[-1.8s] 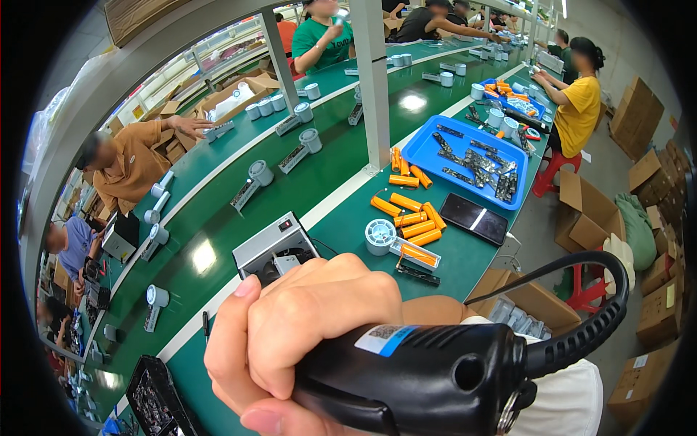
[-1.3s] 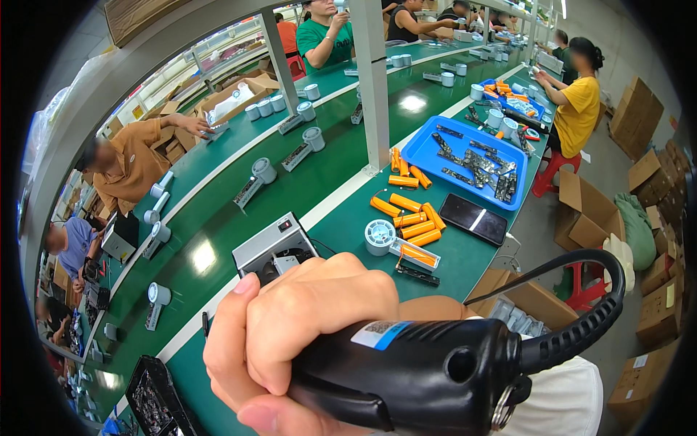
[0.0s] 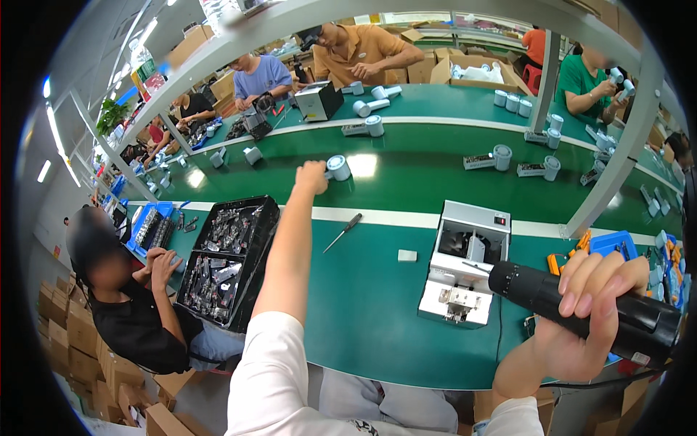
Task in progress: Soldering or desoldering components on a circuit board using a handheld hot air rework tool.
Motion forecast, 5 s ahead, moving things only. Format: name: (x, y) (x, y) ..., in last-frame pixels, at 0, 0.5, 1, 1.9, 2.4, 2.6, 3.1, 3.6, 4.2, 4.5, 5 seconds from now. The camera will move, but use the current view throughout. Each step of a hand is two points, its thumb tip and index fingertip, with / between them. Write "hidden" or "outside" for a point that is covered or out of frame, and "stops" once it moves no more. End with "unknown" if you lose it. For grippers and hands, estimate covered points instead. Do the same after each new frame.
black electric screwdriver: (583, 307) (581, 326) (567, 346) (508, 264) (467, 268) (433, 279) (414, 276) (415, 277) (407, 276) (432, 291) (423, 288)
light blue handheld fan with exposed circuit board: (331, 170) (352, 209) (390, 314) (393, 318) (395, 319) stops
left hand: (322, 181)/(319, 168) (350, 222)/(340, 221) (398, 329)/(381, 324) (416, 357)/(399, 341) (417, 366)/(405, 341) (423, 361)/(406, 339) (423, 361)/(407, 339) (424, 361)/(408, 339) (423, 361)/(408, 339) (422, 364)/(407, 340) (419, 365)/(406, 340)
right hand: (606, 295)/(615, 282) (628, 309)/(623, 301) (634, 330)/(632, 318) (460, 253)/(481, 248) (422, 279)/(445, 263) (385, 295)/(407, 282) (365, 282)/(384, 272) (366, 283)/(385, 273) (368, 308)/(386, 288) (398, 336)/(414, 309) (389, 320)/(400, 295)

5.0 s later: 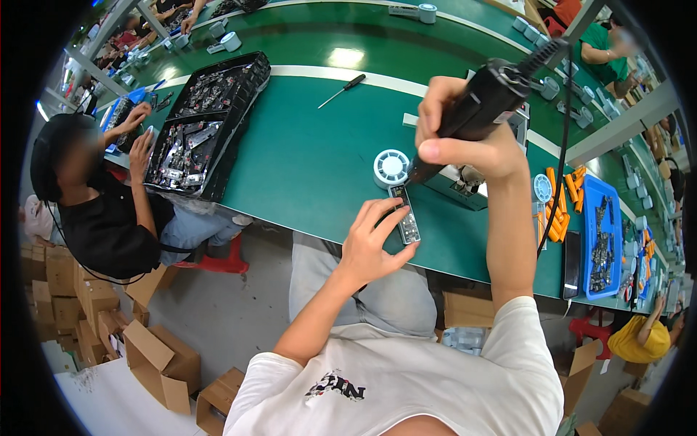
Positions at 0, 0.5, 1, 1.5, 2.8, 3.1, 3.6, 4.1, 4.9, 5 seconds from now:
black electric screwdriver: (468, 120) (540, 107) (509, 135) (510, 162) (502, 165) (493, 167) (495, 171) (491, 172) (491, 158) (489, 157)
light blue handheld fan with exposed circuit board: (397, 187) (395, 186) (397, 185) (379, 178) stops
left hand: (416, 242)/(407, 208) (424, 239)/(387, 156) (427, 229)/(390, 161) (418, 216)/(348, 158) (409, 222)/(407, 216) (407, 223)/(408, 217) (408, 222)/(405, 218) (408, 221)/(404, 220) (413, 219)/(368, 156) (412, 219)/(367, 157)
right hand: (425, 152)/(437, 127) (497, 80)/(515, 89) (471, 114)/(493, 114) (468, 146)/(486, 145) (463, 145)/(486, 143) (454, 152)/(476, 147) (452, 157)/(474, 152) (443, 163)/(465, 156) (439, 156)/(459, 148) (436, 156)/(458, 149)

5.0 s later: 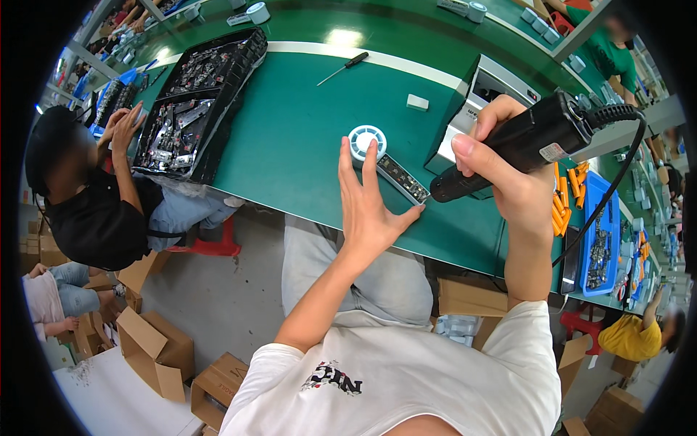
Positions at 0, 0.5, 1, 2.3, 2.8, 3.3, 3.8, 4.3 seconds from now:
black electric screwdriver: (510, 148) (508, 149) (501, 164) (551, 141) (518, 141) (510, 138) (499, 128) (585, 131)
light blue handheld fan with exposed circuit board: (383, 161) (384, 163) (383, 162) (385, 164) (382, 162) (380, 161) (378, 160) (419, 188)
right hand: (454, 142)/(477, 136) (448, 146)/(473, 139) (433, 186)/(461, 173) (512, 109)/(529, 116) (469, 116)/(492, 119) (460, 121)/(481, 119) (441, 142)/(462, 123) (557, 93)/(573, 99)

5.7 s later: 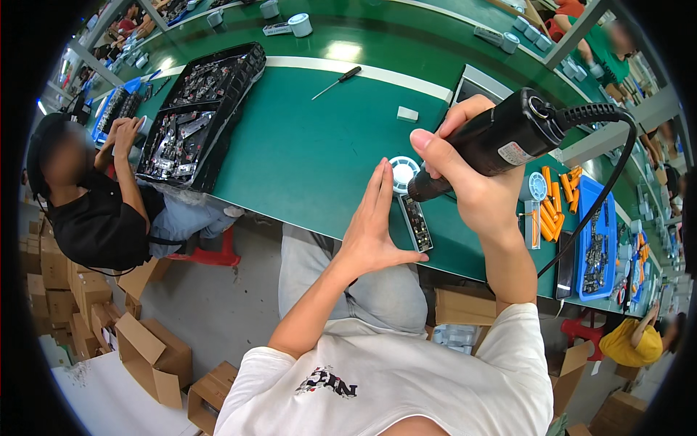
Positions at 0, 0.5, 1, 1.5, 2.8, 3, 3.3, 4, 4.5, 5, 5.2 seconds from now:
black electric screwdriver: (485, 145) (487, 147) (490, 157) (484, 158) (481, 153) (485, 153) (482, 150) (488, 167) (489, 164) (486, 167) (481, 171)
left hand: (421, 257)/(386, 160) (422, 257)/(387, 159) (401, 214)/(394, 205) (400, 215)/(393, 206) (400, 210)/(400, 201) (401, 210)/(401, 201) (401, 210)/(400, 203) (401, 209)/(395, 201) (403, 209)/(395, 203) stops
right hand: (416, 139)/(445, 134) (416, 142)/(446, 135) (425, 148)/(452, 142) (421, 150)/(448, 144) (415, 145)/(442, 139) (417, 146)/(445, 140) (415, 145)/(442, 139) (425, 155)/(457, 147) (426, 156)/(455, 146) (417, 161)/(444, 155) (413, 167)/(442, 160)

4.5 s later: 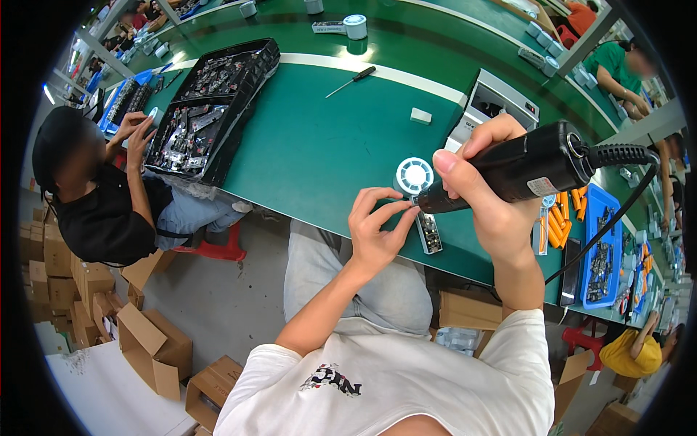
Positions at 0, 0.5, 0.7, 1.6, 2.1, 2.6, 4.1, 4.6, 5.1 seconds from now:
black electric screwdriver: (503, 169) (500, 172) (495, 176) (496, 161) (481, 174) (466, 157) (647, 182) (649, 192) (549, 363)
light blue handheld fan with exposed circuit board: (420, 199) (420, 200) (419, 201) (416, 199) (416, 202) (420, 208) (517, 62) (516, 70) (516, 70)
light blue handheld fan with exposed circuit board: (344, 26) (344, 26) (344, 26) (344, 26) (344, 26) (344, 26) (344, 26) (425, 18) (405, 41)
left hand: (413, 210)/(406, 204) (414, 213)/(406, 209) (413, 212)/(405, 209) (419, 204)/(396, 166) (416, 208)/(396, 168) (418, 208)/(397, 167) (483, 64)/(504, 72) (376, 41)/(389, 22) (389, 85)/(368, 82)
right hand: (442, 158)/(471, 150) (433, 163)/(460, 158) (429, 168)/(457, 163) (433, 148)/(462, 143) (410, 168)/(432, 160) (398, 170)/(420, 154) (637, 157)/(647, 167) (650, 168)/(655, 177) (561, 347)/(565, 351)

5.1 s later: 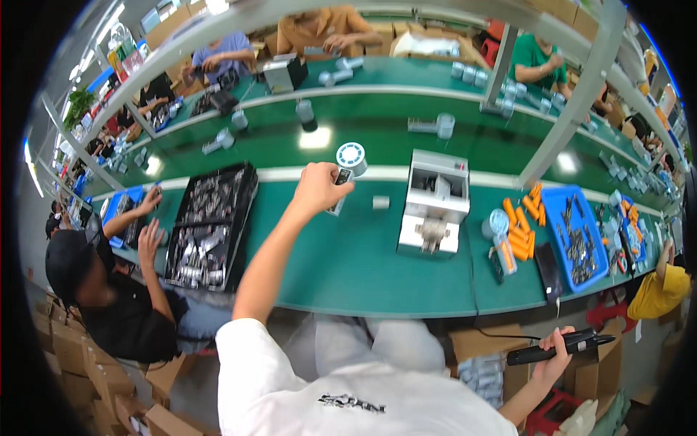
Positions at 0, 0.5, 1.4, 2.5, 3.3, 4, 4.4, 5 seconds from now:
black electric screwdriver: (553, 348) (553, 354) (466, 190) (433, 243) (430, 246) (445, 236) (464, 184) (481, 277)
light blue handheld fan with exposed circuit board: (346, 172) (377, 290) (378, 288) (384, 281) (386, 281) (382, 282) (384, 275) (384, 273)
left hand: (348, 185)/(332, 187) (395, 281)/(376, 291) (396, 291)/(374, 256) (398, 290)/(373, 256) (399, 291)/(373, 256) (394, 287)/(366, 256) (401, 277)/(364, 247) (406, 286)/(362, 247)
right hand: (558, 331)/(564, 331) (571, 332)/(566, 330) (442, 158)/(452, 171) (410, 219)/(421, 222) (403, 225)/(417, 228) (421, 219)/(434, 217) (435, 163)/(448, 171) (463, 252)/(480, 249)

